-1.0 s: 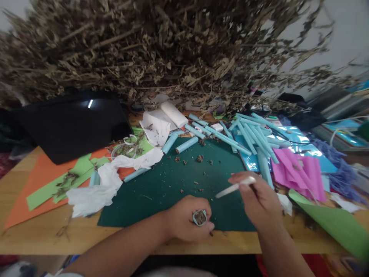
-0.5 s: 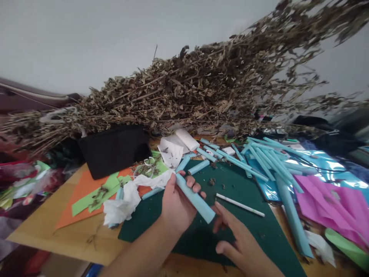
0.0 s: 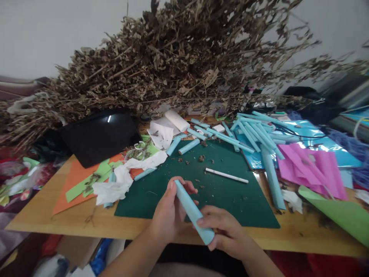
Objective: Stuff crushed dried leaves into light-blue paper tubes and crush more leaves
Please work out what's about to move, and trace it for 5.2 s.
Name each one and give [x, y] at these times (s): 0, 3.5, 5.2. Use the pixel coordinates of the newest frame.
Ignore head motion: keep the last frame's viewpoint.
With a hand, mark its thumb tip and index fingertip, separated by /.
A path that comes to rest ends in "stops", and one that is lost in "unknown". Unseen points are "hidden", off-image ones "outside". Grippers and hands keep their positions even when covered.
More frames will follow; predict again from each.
left hand: [173, 180]/[182, 185] outside unknown

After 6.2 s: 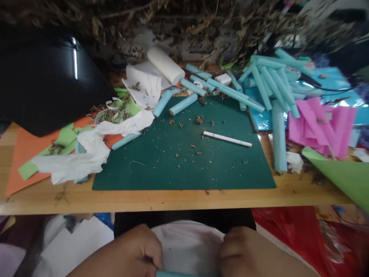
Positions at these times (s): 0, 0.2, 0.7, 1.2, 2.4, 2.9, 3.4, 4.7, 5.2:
light-blue paper tube stuffed with leaves: [182, 275] [182, 253] [179, 228] [178, 195] [184, 166] [182, 166] hidden [184, 167] [188, 172]
white pen: [228, 138] [228, 138] [228, 138] [228, 138] [231, 113] [222, 136] [220, 154] hidden [233, 144]
left hand: [168, 276]/outside [152, 243]/[145, 248] [144, 188]/[162, 202] [167, 157]/[177, 165] [198, 169]/[188, 169] [197, 172]/[194, 170] unknown
right hand: outside [222, 276]/[199, 247] outside/[197, 263] [180, 255]/[176, 230] [231, 119]/[228, 119] unknown

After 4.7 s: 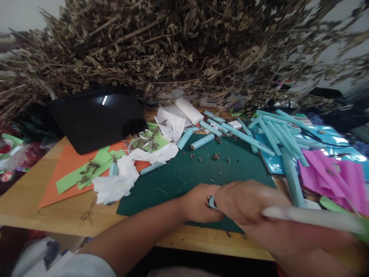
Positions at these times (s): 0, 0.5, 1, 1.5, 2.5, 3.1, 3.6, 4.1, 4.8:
light-blue paper tube stuffed with leaves: [212, 202] [217, 208] [201, 184] [188, 172] [204, 200] [205, 200] [211, 202] [211, 201] [215, 204]
white pen: hidden [274, 187] [272, 177] [272, 172] stops
clump of crushed dried leaves: [216, 156] [216, 156] [216, 156] [218, 155] [206, 196] [207, 196] [211, 200] [212, 200] hidden
left hand: [226, 213]/[224, 205] [224, 216]/[218, 214] [204, 184]/[197, 183] [203, 179]/[195, 180] [219, 209]/[215, 205] [214, 222]/[216, 200] [209, 208]/[211, 200] [199, 185]/[199, 186] [226, 212]/[220, 219]

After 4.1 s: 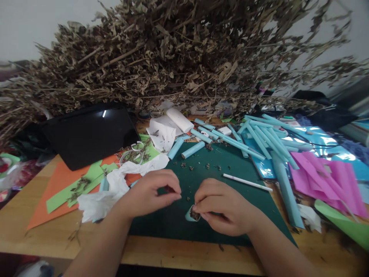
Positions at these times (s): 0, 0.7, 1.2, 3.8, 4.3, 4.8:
light-blue paper tube stuffed with leaves: [192, 215] [197, 218] [196, 214] [199, 222] stops
white pen: [247, 182] [247, 182] [247, 182] hidden [237, 213] [214, 205]
left hand: [181, 198]/[181, 198] [206, 226]/[204, 233] [206, 221]/[204, 224] [206, 237]/[202, 232] [206, 233]/[201, 231] [204, 234]/[204, 231]
right hand: [204, 211]/[196, 214] [202, 222]/[199, 218] [216, 186]/[206, 172] unknown

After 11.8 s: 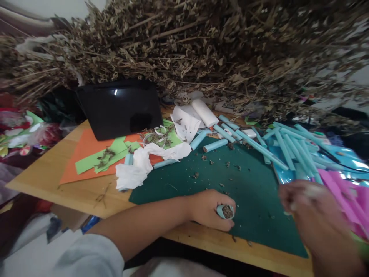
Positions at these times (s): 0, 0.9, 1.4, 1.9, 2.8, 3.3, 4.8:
light-blue paper tube stuffed with leaves: [225, 212] [273, 220] [320, 207] [308, 216] [252, 241] [244, 238] [253, 242]
white pen: [300, 200] [264, 198] stops
left hand: [232, 227]/[226, 221] [253, 225]/[255, 202] outside outside [267, 228]/[279, 226] [231, 191]/[233, 207] [252, 237]/[273, 229]
right hand: [278, 190]/[269, 186] [262, 231]/[249, 218] [320, 216]/[297, 206] [311, 229]/[281, 216] [251, 262]/[231, 253] [248, 261]/[225, 248] [254, 267]/[228, 251]

